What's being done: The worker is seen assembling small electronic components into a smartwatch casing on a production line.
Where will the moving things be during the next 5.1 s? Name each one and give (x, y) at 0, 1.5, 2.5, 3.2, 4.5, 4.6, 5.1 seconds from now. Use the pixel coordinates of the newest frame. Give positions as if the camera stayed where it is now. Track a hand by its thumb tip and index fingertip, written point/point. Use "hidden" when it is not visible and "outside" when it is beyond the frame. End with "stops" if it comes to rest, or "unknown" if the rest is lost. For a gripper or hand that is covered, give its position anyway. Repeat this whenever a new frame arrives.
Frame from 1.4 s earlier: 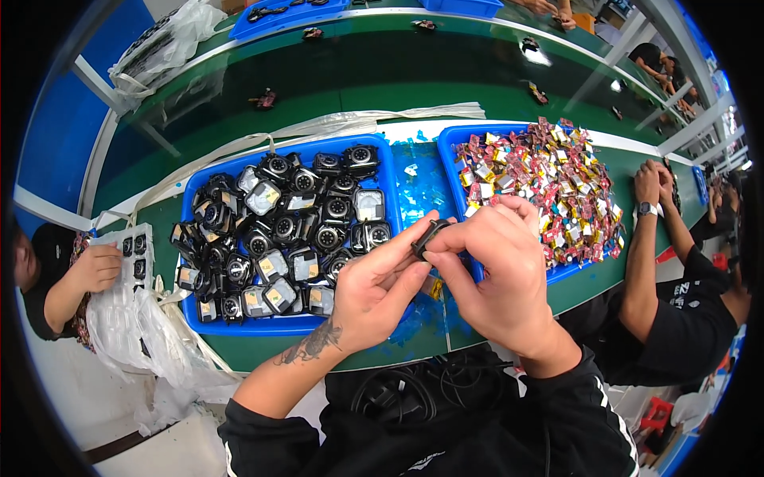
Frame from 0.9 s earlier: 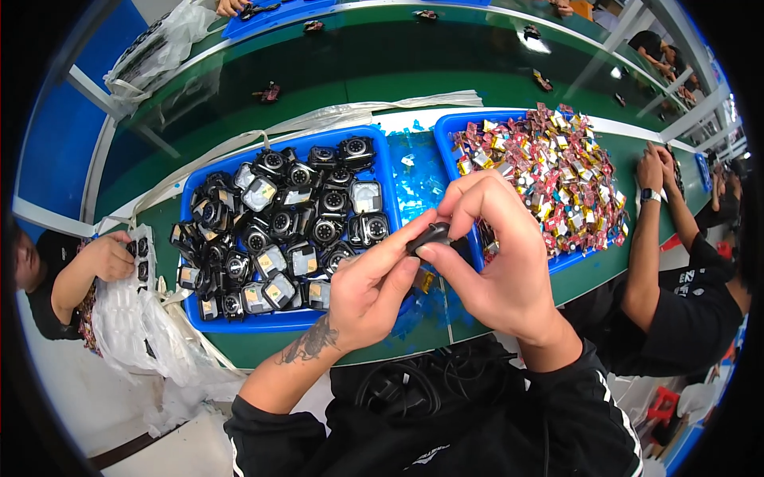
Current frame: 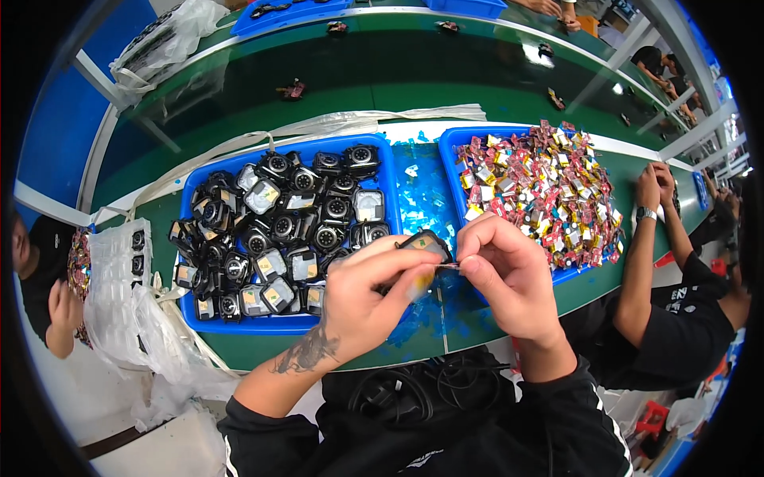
black smartwatch casing: (425, 247) (367, 149) (454, 80) stops
red circuit board with battery: (442, 268) (356, 160) (450, 77) stops
black smartwatch casing: hidden hidden hidden (382, 237) (396, 245) (393, 247) (410, 263)
red circuit board with battery: hidden hidden hidden (547, 176) (437, 254) (431, 247) (448, 279)
left hand: (423, 275)/(432, 258) (388, 223)/(333, 170) (372, 270)/(336, 236) (385, 227)/(390, 200) (435, 270)/(433, 256) (430, 263)/(430, 250) (442, 287)/(451, 277)
right hand: (461, 265)/(460, 255) (407, 148)/(397, 118) (328, 170)/(333, 161) (550, 183)/(552, 176) (444, 253)/(447, 243) (443, 247)/(446, 243) (449, 275)/(436, 263)

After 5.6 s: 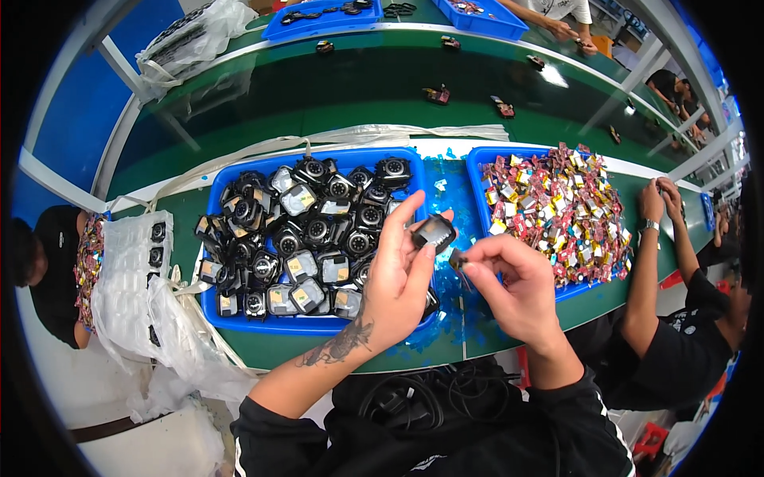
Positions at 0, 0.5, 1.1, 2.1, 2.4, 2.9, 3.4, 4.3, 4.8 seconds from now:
black smartwatch casing: (434, 234) (454, 243) (458, 251) (450, 240) (448, 250) (456, 241) (450, 242) (450, 105) (475, 104)
red circuit board with battery: (458, 261) (456, 265) (457, 282) (462, 271) (466, 274) (448, 260) (439, 254) (442, 104) (470, 102)
left hand: (429, 249)/(421, 199) (443, 266)/(452, 223) (449, 277)/(461, 227) (445, 277)/(461, 249) (445, 278)/(458, 255) (451, 272)/(458, 235) (445, 265)/(442, 217) (472, 308)/(486, 305) (465, 303)/(465, 291)
right hand: (469, 269)/(474, 261) (467, 264)/(471, 253) (464, 264)/(474, 260) (477, 273)/(477, 264) (483, 270)/(484, 263) (466, 266)/(480, 246) (458, 261)/(476, 238) (446, 110)/(454, 95) (298, 220)/(290, 191)

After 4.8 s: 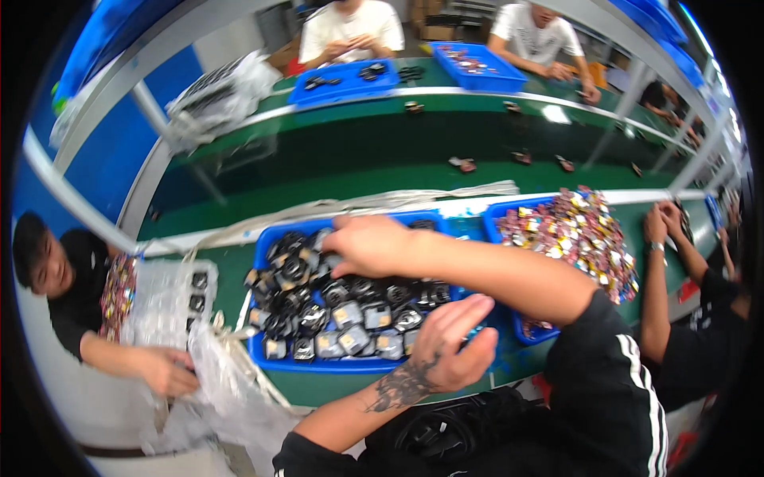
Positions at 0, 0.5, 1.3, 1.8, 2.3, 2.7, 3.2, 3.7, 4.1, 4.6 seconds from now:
black smartwatch casing: (327, 243) (451, 296) (437, 289) (467, 297) (461, 306) (457, 304) (463, 283) (474, 286) (476, 292) (468, 277)
red circuit board with battery: hidden hidden (584, 250) (516, 333) (493, 317) (485, 304) (485, 304) (479, 308) (478, 317) (482, 298)
left hand: (488, 337)/(488, 323) (452, 294)/(453, 269) (436, 281)/(433, 261) (495, 330)/(502, 307) (489, 326)/(488, 316) (483, 310)/(486, 307) (461, 297)/(454, 256) (475, 310)/(472, 266) (470, 315)/(475, 271) (463, 305)/(473, 272)
right hand: (338, 276)/(329, 249) (459, 299)/(452, 287) (593, 253)/(591, 247) (537, 316)/(539, 303) (499, 315)/(505, 307) (501, 306)/(491, 282) (489, 307)/(488, 294) (480, 299)/(484, 292) (481, 302)/(499, 302) (484, 311)/(497, 295)

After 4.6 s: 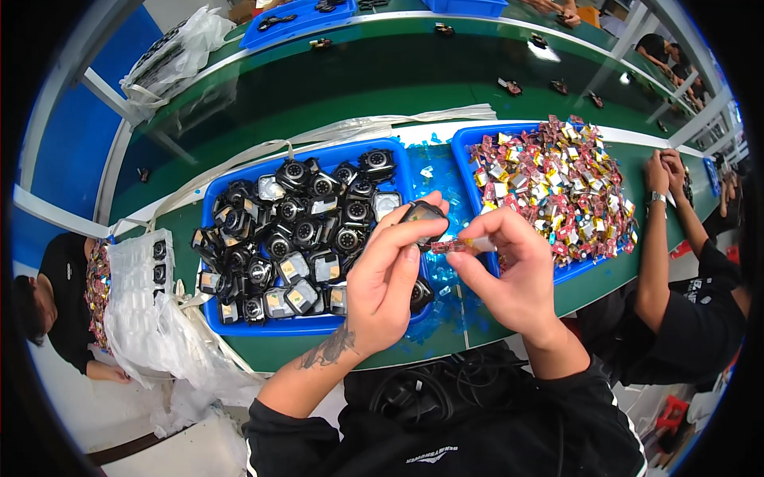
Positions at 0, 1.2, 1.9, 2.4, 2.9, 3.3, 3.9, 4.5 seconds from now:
black smartwatch casing: (424, 219) (457, 257) (455, 248) (421, 163) (431, 85) (493, 81) stops
red circuit board with battery: (446, 246) (445, 256) (449, 254) (417, 172) (424, 81) (489, 79) stops
black smartwatch casing: hidden hidden hidden hidden hidden (372, 166) (405, 228) (402, 230)
left hand: (422, 255)/(431, 212) (449, 281)/(460, 241) (449, 275)/(452, 217) (431, 247)/(380, 185) (453, 283)/(436, 234) (444, 273)/(421, 230) (398, 227)/(417, 212) (401, 226)/(413, 204)
right hand: (452, 261)/(467, 242) (467, 267)/(476, 247) (466, 257)/(481, 237) (444, 168)/(440, 127) (433, 93)/(440, 79) (382, 177)/(369, 158) (427, 262)/(424, 226) (548, 189)/(553, 181)

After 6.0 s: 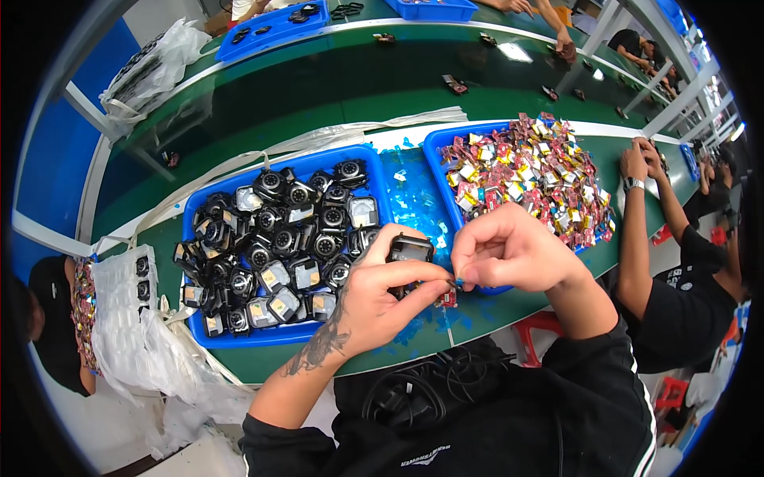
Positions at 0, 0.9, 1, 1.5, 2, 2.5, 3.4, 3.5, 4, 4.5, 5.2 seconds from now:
black smartwatch casing: (411, 252) (392, 222) (394, 226) (400, 220) (407, 225) (398, 216) (418, 230) (418, 231) (420, 234) (406, 234) (419, 98)
red circuit board with battery: (449, 295) (443, 236) (423, 248) (415, 247) (418, 262) (423, 249) (417, 248) (417, 248) (417, 247) (415, 259) (413, 98)
left hand: (443, 291)/(442, 279) (395, 243)/(390, 186) (395, 244)/(382, 189) (412, 248)/(402, 200) (413, 257)/(409, 205) (402, 250)/(403, 210) (423, 262)/(426, 219) (424, 262)/(426, 218) (423, 262)/(421, 210) (418, 255)/(410, 202) (456, 299)/(490, 296)
right hand: (464, 275)/(461, 275) (444, 232)/(441, 220) (432, 244)/(424, 232) (420, 239)/(420, 230) (427, 241)/(440, 238) (439, 261)/(436, 237) (436, 249)/(449, 233) (437, 247)/(454, 233) (439, 247)/(458, 228) (424, 246)/(429, 208) (416, 100)/(418, 84)

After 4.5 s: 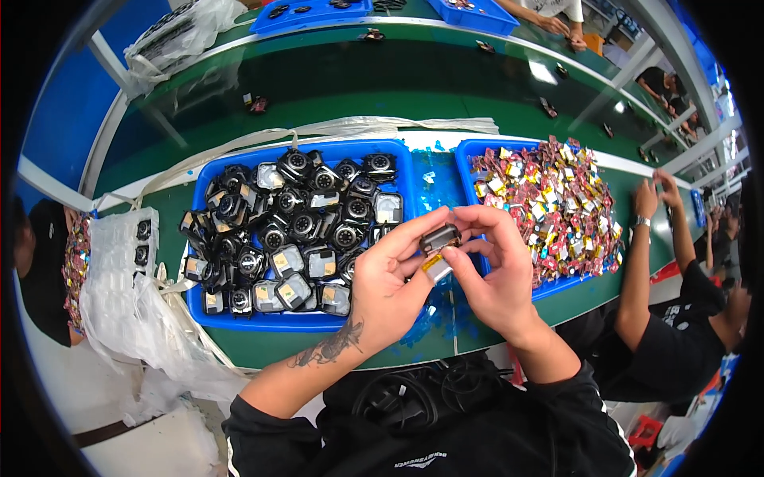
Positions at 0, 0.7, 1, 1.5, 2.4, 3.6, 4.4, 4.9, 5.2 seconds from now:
black smartwatch casing: (439, 238) (451, 103) (458, 103) (488, 103) stops
red circuit board with battery: (437, 264) (443, 102) (450, 101) (475, 98) stops
black smartwatch casing: hidden hidden hidden (407, 175) (511, 292) (484, 297) (481, 299) stops
black watch bezel frame: hidden hidden hidden hidden hidden (394, 264) (447, 282) (474, 291) (444, 293)
left hand: (440, 260)/(440, 206) (470, 309)/(509, 310) (470, 305)/(506, 304) (392, 247)/(338, 196) (365, 257)/(357, 255) (361, 281)/(382, 247) (459, 311)/(478, 304) (463, 317)/(458, 261) (428, 306)/(440, 274)
right hand: (445, 252)/(458, 215) (447, 105)/(450, 89) (385, 146)/(379, 131) (428, 172)/(420, 164) (515, 293)/(508, 280) (487, 310)/(472, 286) (473, 313)/(460, 300) (495, 300)/(493, 285) (479, 306)/(477, 285)

